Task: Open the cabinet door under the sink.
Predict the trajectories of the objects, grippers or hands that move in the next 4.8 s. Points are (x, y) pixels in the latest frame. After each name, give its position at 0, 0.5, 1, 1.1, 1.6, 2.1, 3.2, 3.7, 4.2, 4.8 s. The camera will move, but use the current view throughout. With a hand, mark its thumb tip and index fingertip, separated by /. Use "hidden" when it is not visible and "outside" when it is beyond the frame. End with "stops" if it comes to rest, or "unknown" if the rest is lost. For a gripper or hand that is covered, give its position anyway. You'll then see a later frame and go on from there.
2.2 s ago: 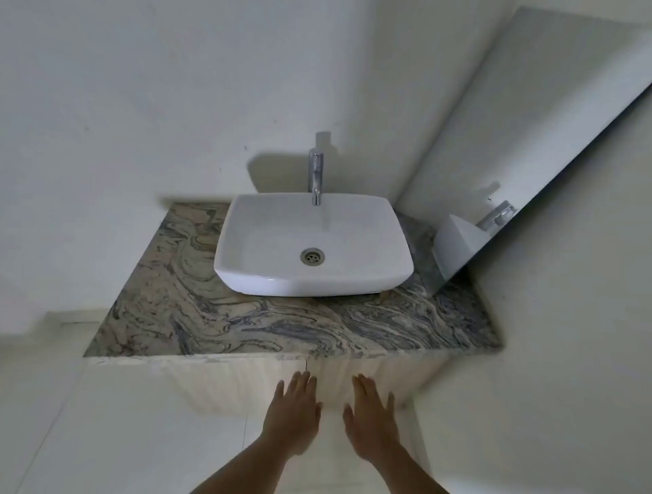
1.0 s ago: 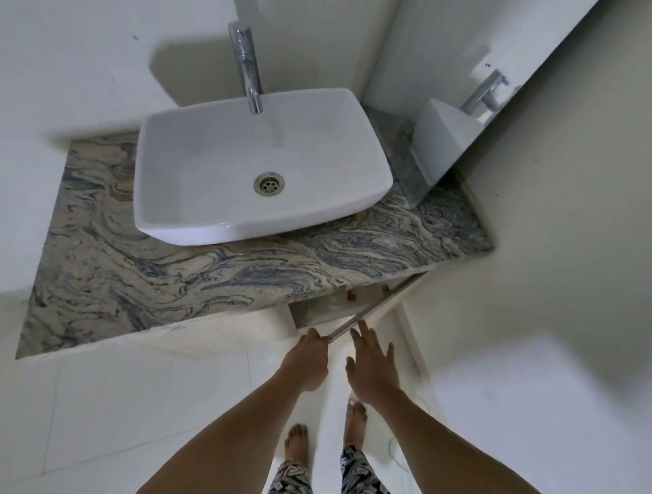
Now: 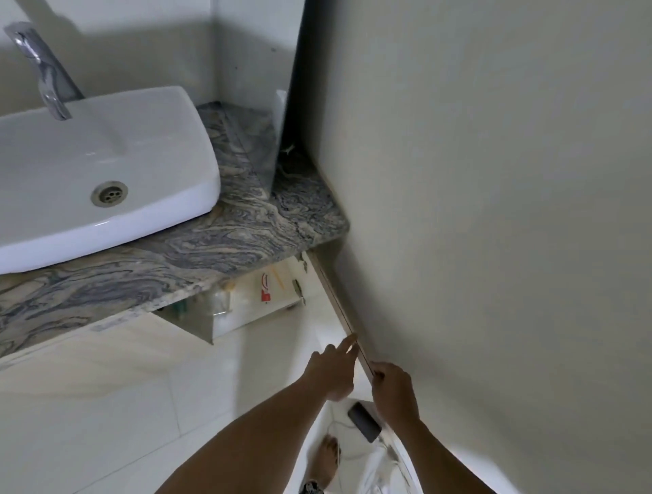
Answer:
light wooden cabinet door: (334, 321) (338, 318) (347, 303) stops
light wooden cabinet door: (107, 359) (107, 359) (107, 359) (107, 359) (107, 359) (107, 359) (85, 396) (58, 424) (42, 447) (36, 456)
left hand: (342, 371)/(356, 339) (337, 371)/(339, 334) (203, 371)/(179, 339) (164, 378)/(137, 349) (78, 371)/(38, 348) (82, 376)/(52, 347) (108, 406)/(52, 409) outside/(47, 479) outside outside
right hand: (380, 375)/(366, 368) (391, 365)/(385, 353) (263, 331)/(251, 313) (223, 338)/(216, 316) (126, 348)/(132, 312) (127, 354)/(135, 316) (132, 394)/(129, 417) (36, 441)/(2, 449) outside outside

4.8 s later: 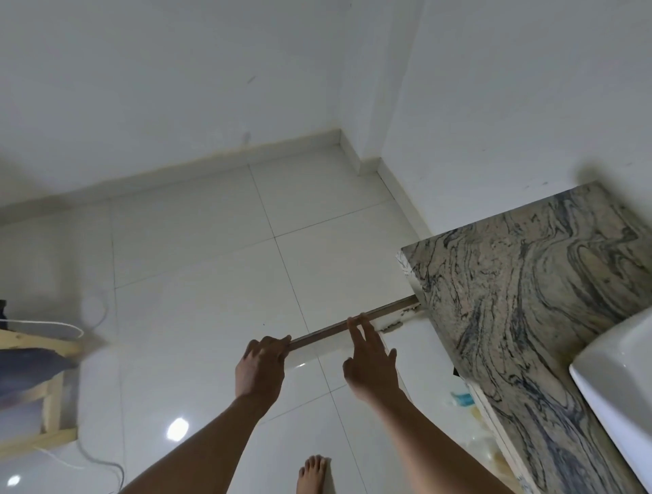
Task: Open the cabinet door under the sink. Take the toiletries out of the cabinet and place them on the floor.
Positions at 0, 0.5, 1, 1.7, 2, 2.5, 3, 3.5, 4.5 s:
light wooden cabinet door: (346, 331) (340, 323) (374, 380) stops
left hand: (284, 351)/(290, 340) (292, 359)/(280, 322) (335, 397)/(331, 351) outside/(457, 475) (450, 486)/(462, 455) (476, 456)/(490, 434) (472, 449)/(476, 416) outside/(504, 484) outside
right hand: (355, 359)/(353, 316) (351, 354)/(351, 310) (416, 423)/(434, 385) outside outside outside outside outside outside

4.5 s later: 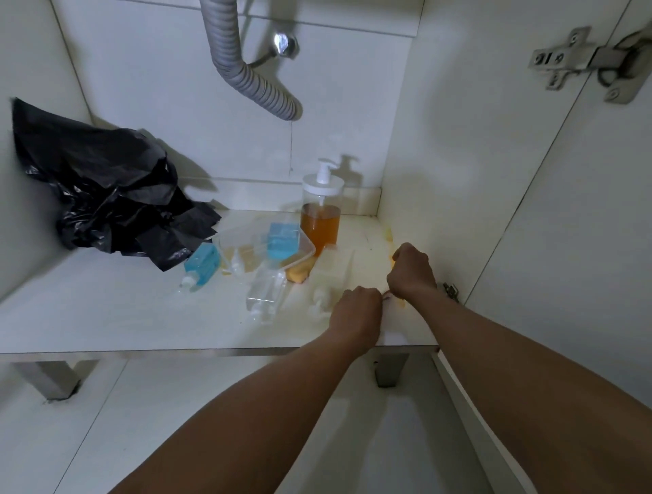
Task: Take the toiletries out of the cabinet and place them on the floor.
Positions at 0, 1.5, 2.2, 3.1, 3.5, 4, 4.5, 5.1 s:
red and white toothpaste tube: (386, 296) outside outside stops
yellow toothbrush: (395, 267) outside outside stops
clear plastic container: (265, 247) (265, 247) (265, 247) (256, 244) (241, 394) (320, 432) (334, 434) (334, 434)
left hand: (371, 314)/(371, 299) outside/(215, 492) (219, 338)/(215, 343) (211, 291)/(208, 276) (191, 429)/(186, 410) (286, 440)/(272, 415) (293, 419)/(283, 408) (280, 281)/(262, 263)
right hand: (400, 274)/(398, 259) outside/(253, 470) (276, 320)/(273, 318) (298, 259)/(314, 239) (271, 420)/(285, 399) (352, 430)/(370, 410) (370, 416)/(379, 403) (310, 262)/(340, 251)

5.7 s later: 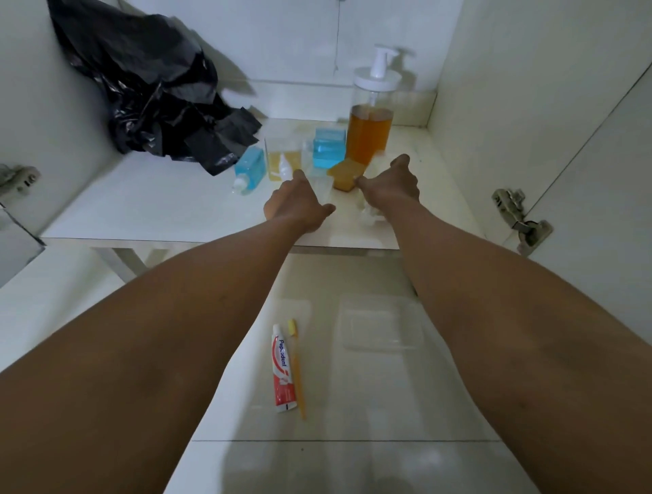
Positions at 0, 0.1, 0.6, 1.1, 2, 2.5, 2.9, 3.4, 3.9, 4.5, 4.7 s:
small clear pump bottle: (321, 188) (321, 190) (306, 191) (291, 295) (298, 295) (305, 299) stops
cream square pump bottle: (374, 191) (376, 192) (376, 216) (339, 303) (326, 293) (332, 296) stops
yellow soap pump bottle: (284, 160) (284, 160) (284, 160) (284, 160) (284, 160) (284, 160) (284, 160) (284, 160) (284, 160) (299, 173) (294, 181)
yellow and pink sponge: (345, 174) (345, 174) (345, 174) (345, 174) (345, 174) (345, 174) (345, 174) (345, 174) (336, 171) (339, 155) (339, 154)
left hand: (332, 201)/(298, 173) (327, 200)/(296, 168) (330, 206)/(297, 166) (310, 297)/(300, 251) (307, 306)/(295, 272) (310, 308)/(297, 271) (306, 293)/(292, 268) (274, 167)/(261, 158) (308, 182)/(296, 168) (293, 161)/(293, 144) (298, 158)/(293, 137)
right hand: (353, 172)/(394, 161) (353, 174)/(395, 163) (353, 209)/(376, 186) (324, 274)/(343, 286) (332, 272)/(333, 290) (342, 270)/(338, 293) (374, 253)/(377, 274) (343, 133)/(349, 136) (318, 179)/(341, 167) (332, 156)/(339, 158) (323, 164)/(326, 163)

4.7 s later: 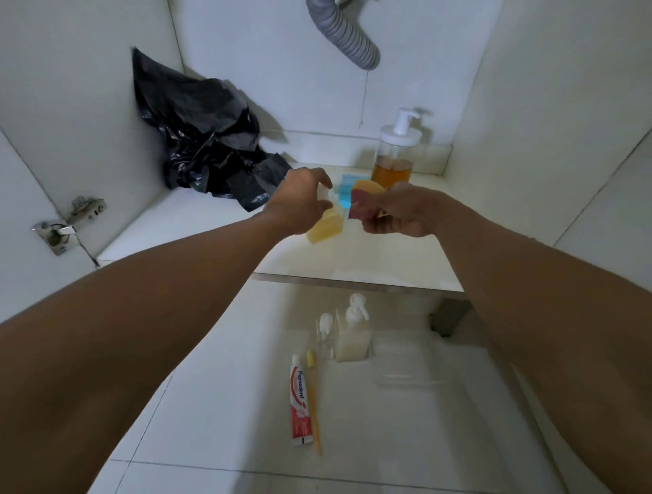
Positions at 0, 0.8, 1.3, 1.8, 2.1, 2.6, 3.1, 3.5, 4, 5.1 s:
yellow soap pump bottle: (325, 221) (334, 407) (328, 403) (338, 401) (343, 399) (343, 391) stops
yellow and pink sponge: (367, 200) (368, 400) (359, 387) (374, 395) stops
blue soap pump bottle: (281, 206) (281, 206) (281, 206) (281, 206) (281, 206) (281, 206) (281, 206) (281, 206) (293, 201) (408, 360)
blue soap pump bottle: (348, 189) (348, 189) (348, 189) (348, 189) (348, 189) (348, 189) (348, 189) (348, 189) (346, 207) (438, 389)
left hand: (330, 201)/(327, 184) (344, 385)/(338, 361) (346, 387)/(334, 370) (347, 383)/(341, 369) (352, 377)/(342, 366) (344, 251)/(327, 244) (294, 219)/(275, 192) (291, 219)/(275, 196) (292, 199)/(281, 180) (438, 344)/(424, 315)
right hand: (352, 208)/(354, 206) (376, 396)/(373, 398) (365, 379)/(371, 369) (381, 369)/(379, 359) (395, 351)/(387, 352) (370, 250)/(371, 249) (352, 215)/(360, 193) (340, 213)/(351, 177) (347, 219)/(355, 187) (446, 403)/(450, 375)

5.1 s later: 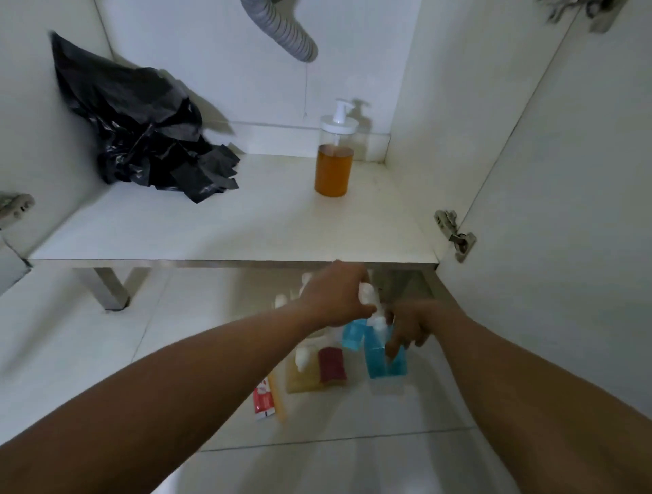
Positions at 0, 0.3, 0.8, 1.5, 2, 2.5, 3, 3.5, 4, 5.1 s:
blue soap pump bottle: (357, 328) (365, 371) (360, 380) stops
blue soap pump bottle: (385, 351) (394, 371) (388, 377) (394, 381) (394, 381) (394, 381) (394, 381) (394, 381) (394, 381) hidden
large amber soap dispenser: (335, 158) (335, 158) (335, 158) (335, 158) (335, 158) (334, 161) (315, 181) (251, 233) (223, 291) (252, 314)
left hand: (377, 307)/(366, 284) (385, 345)/(373, 325) (381, 364)/(366, 346) (339, 201)/(323, 194) (334, 196)/(303, 174) (339, 196)/(302, 166) (319, 212)/(295, 190) (261, 270)/(233, 223) (234, 324)/(212, 292) (251, 332)/(234, 312)
right hand: (388, 358)/(393, 336) (396, 384)/(402, 343) (396, 388)/(397, 354) (362, 209)/(365, 199) (338, 188)/(357, 180) (332, 174)/(347, 167) (309, 201)/(329, 189) (262, 264)/(245, 232) (226, 319)/(224, 285) (249, 325)/(263, 289)

